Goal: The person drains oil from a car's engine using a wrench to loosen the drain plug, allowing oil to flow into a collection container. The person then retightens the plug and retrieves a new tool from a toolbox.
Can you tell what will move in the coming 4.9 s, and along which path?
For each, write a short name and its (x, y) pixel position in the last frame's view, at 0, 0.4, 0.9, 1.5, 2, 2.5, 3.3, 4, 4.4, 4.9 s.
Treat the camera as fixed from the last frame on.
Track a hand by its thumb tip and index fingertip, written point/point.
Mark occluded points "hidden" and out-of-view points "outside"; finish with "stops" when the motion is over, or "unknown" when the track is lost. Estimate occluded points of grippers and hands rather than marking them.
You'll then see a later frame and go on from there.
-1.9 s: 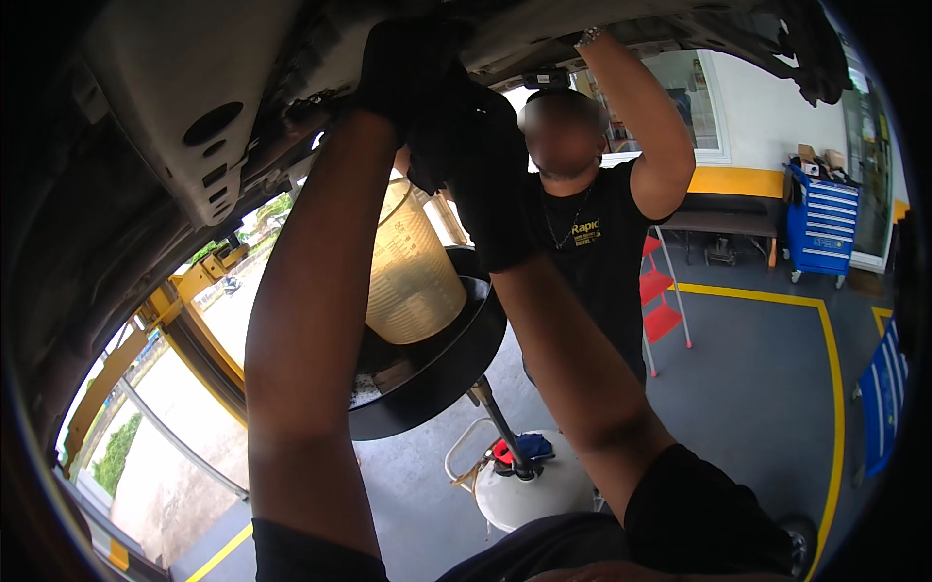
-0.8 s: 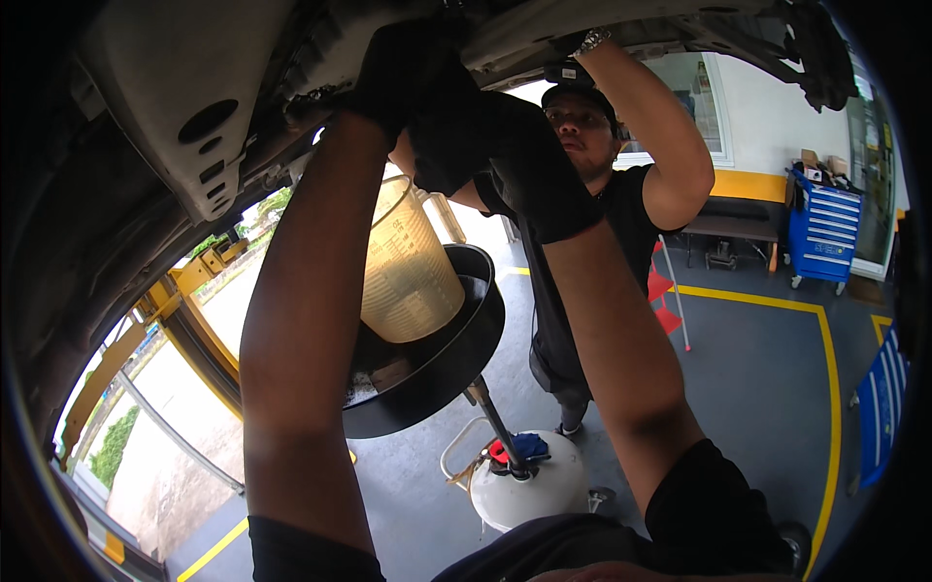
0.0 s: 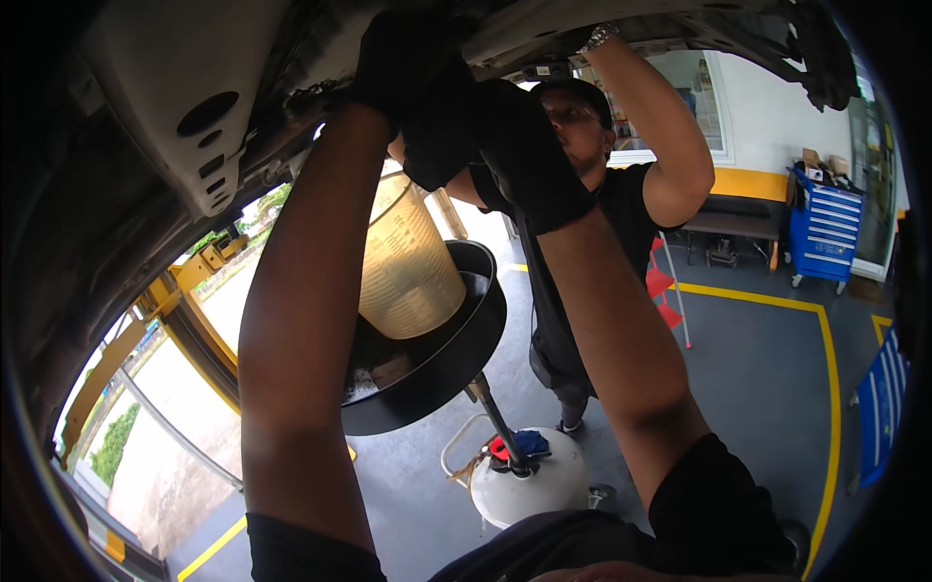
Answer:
chrome ratchet wrench with socket: hidden hidden hidden hidden hidden hidden (447, 368) (581, 468) (614, 474) (631, 403)
dark navy rag: (435, 147) (429, 153) (438, 148) (432, 151) (441, 148) (422, 159) (379, 414) (491, 502) (501, 476) (499, 532)
left hand: (458, 28)/(449, 35) (438, 38)/(445, 18) (445, 40)/(453, 27) (446, 25)/(451, 29) (453, 24)/(453, 26) (441, 29)/(439, 29) (314, 315)/(322, 264) (470, 464)/(472, 466) (490, 443)/(489, 445) (502, 487)/(507, 486)
right hand: (425, 152)/(427, 130) (449, 142)/(442, 127) (464, 140)/(454, 125) (462, 133)/(440, 126) (464, 144)/(444, 127) (452, 146)/(449, 125) (514, 409)/(499, 364) (611, 479)/(605, 475) (643, 486)/(638, 485) (648, 425)/(643, 431)

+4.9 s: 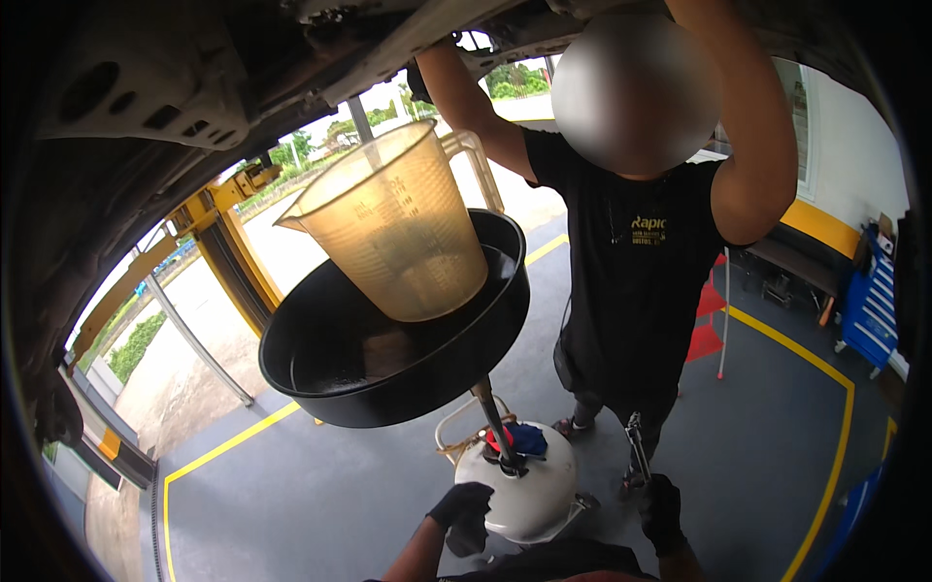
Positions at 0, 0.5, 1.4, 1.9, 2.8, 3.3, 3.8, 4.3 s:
chrome ratchet wrench with socket: (639, 453) (528, 322) (628, 93) (594, 29) outside outside outside outside
dark navy rag: (467, 533) (387, 471) (610, 180) (592, 160) (608, 127) (630, 164) (637, 157) (640, 148)
left hand: (484, 490)/(490, 489) (468, 447)/(457, 378) (603, 68)/(609, 35) (566, 65)/(589, 28) (575, 28)/outside (580, 50)/(596, 30) (585, 32)/(600, 15) (591, 23)/outside
right hand: (647, 484)/(640, 487) (554, 415)/(538, 422) (643, 197)/(623, 179) (599, 104)/(605, 75) (564, 87)/(553, 59) (581, 68)/(594, 35) (575, 44)/(587, 22) (533, 35)/(538, 16)

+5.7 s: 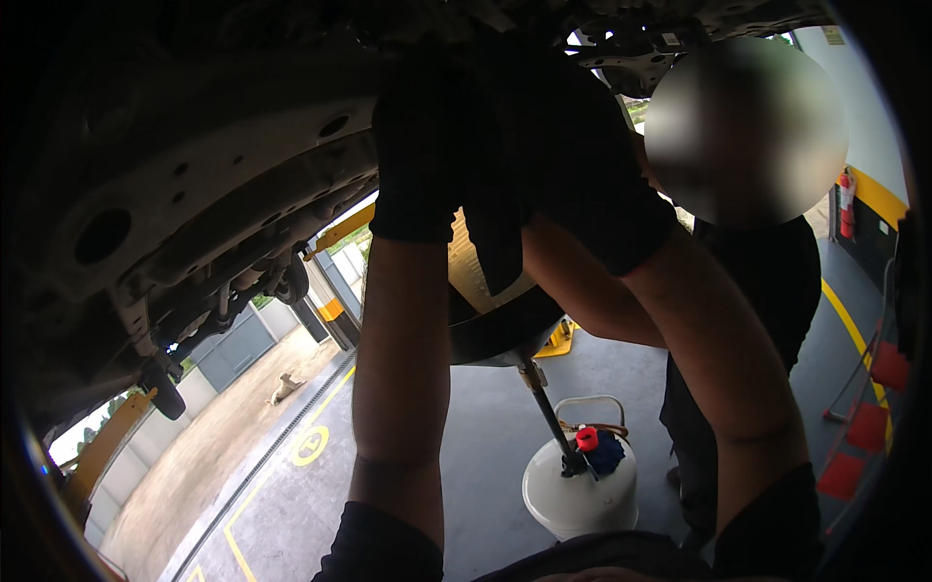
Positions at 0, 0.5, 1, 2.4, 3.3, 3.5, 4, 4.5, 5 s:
dark navy rag: (495, 226) (505, 231) (516, 227) (514, 231) (521, 209) (520, 194) (519, 195) (524, 174) (536, 175)
left hand: (457, 80)/(450, 66) (442, 72)/(450, 62) (441, 72)/(454, 67) (437, 70)/(450, 62) (442, 68)/(437, 53) (424, 71)/(437, 50) (412, 54)/(462, 39) (442, 60)/(439, 45) (445, 53)/(447, 40)
right hand: (474, 81)/(476, 40) (453, 60)/(458, 37) (464, 62)/(468, 47) (459, 80)/(465, 50) (465, 68)/(464, 37) (473, 74)/(468, 50) (480, 70)/(480, 61) (495, 80)/(489, 62) (508, 98)/(494, 53)

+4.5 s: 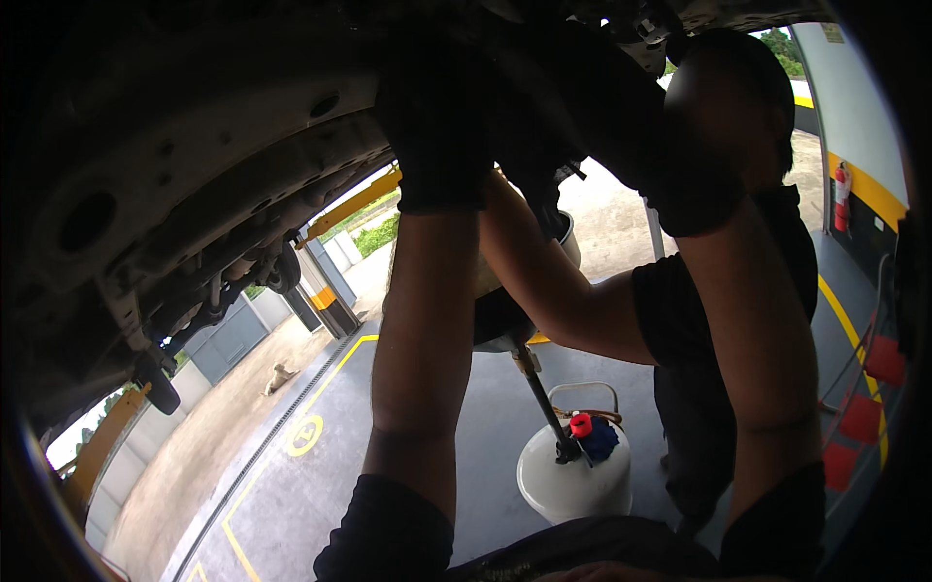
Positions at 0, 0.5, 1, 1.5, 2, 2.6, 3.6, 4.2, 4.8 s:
chrome ratchet wrench with socket: hidden hidden hidden hidden hidden hidden (475, 45) (520, 137) (536, 484)
dark navy rag: (527, 153) (540, 154) (517, 203) (510, 213) (515, 214) (521, 201) (457, 238) (461, 245) (482, 502)
left hand: (446, 36)/(442, 23) (450, 29)/(451, 17) (467, 45)/(454, 30) (460, 56)/(437, 34) (447, 55)/(414, 30) (451, 45)/(437, 30) (462, 152)/(442, 100) (443, 138)/(415, 89) (484, 451)/(487, 449)
right hand: (504, 54)/(497, 36) (515, 74)/(502, 28) (498, 50)/(503, 33) (495, 47)/(494, 18) (462, 22)/outside (459, 28)/(465, 0) (545, 106)/(514, 52) (614, 248)/(615, 193) (582, 499)/(574, 495)

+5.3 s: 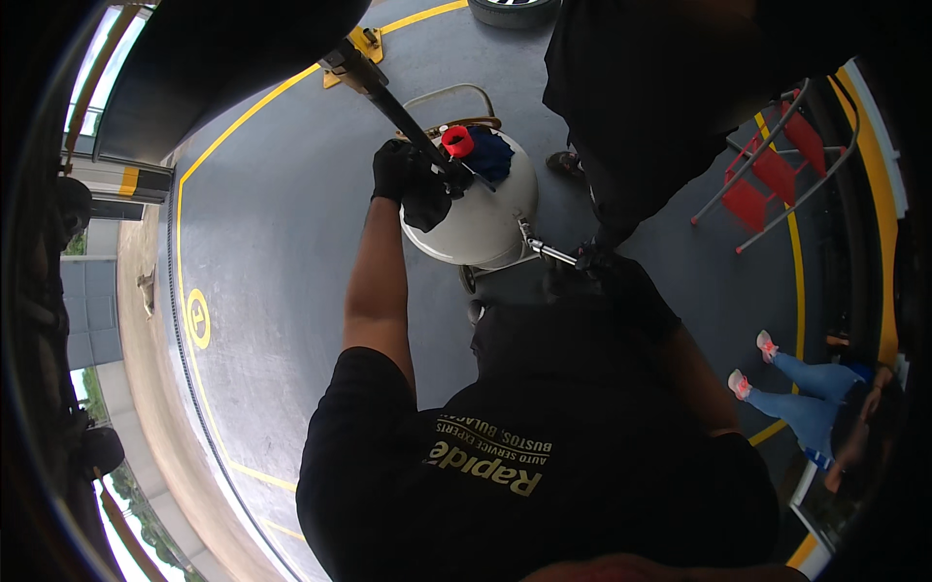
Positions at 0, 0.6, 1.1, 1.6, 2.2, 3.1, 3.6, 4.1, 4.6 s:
chrome ratchet wrench with socket: (561, 256) (555, 346) (425, 325) (298, 263) (308, 114) outside hidden hidden hidden
dark navy rag: (425, 201) (430, 178) (397, 343) (298, 272) (292, 135) outside hidden hidden hidden
left hand: (414, 148)/(411, 149) (444, 133)/(444, 130) (398, 305)/(411, 308) (300, 236)/(305, 241) (307, 102)/(313, 104) unknown
right hand: (593, 269)/(584, 268) (558, 377)/(558, 370) (442, 348)/(441, 335) (293, 278)/(297, 270) (304, 130)/(308, 132) outside unknown

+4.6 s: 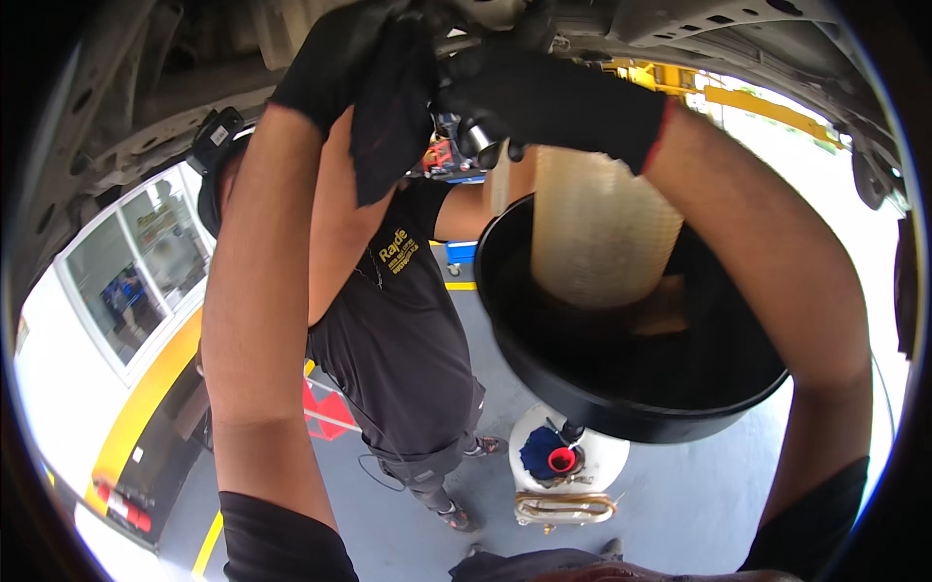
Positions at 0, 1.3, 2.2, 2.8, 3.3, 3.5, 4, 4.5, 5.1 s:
chrome ratchet wrench with socket: (466, 124) outside outside outside (414, 4) (398, 20) (412, 6) outside outside
dark navy rag: (390, 124) (358, 54) (402, 6) (407, 3) (320, 170) (369, 201) (388, 162) (397, 173) (371, 175)
left hand: (397, 33)/(411, 4) outside outside outside (355, 71)/(369, 36) (386, 97)/(384, 60) (401, 47)/(412, 39) (394, 41)/(411, 35) (403, 87)/(409, 44)
right hand: (447, 111)/(452, 100) (424, 17)/(426, 24) (409, 54)/(396, 40) (408, 35)/(406, 23) (412, 48)/(411, 30) (404, 43)/(402, 28) (411, 43)/(402, 17) (407, 37)/(398, 11) (432, 45)/(411, 15)

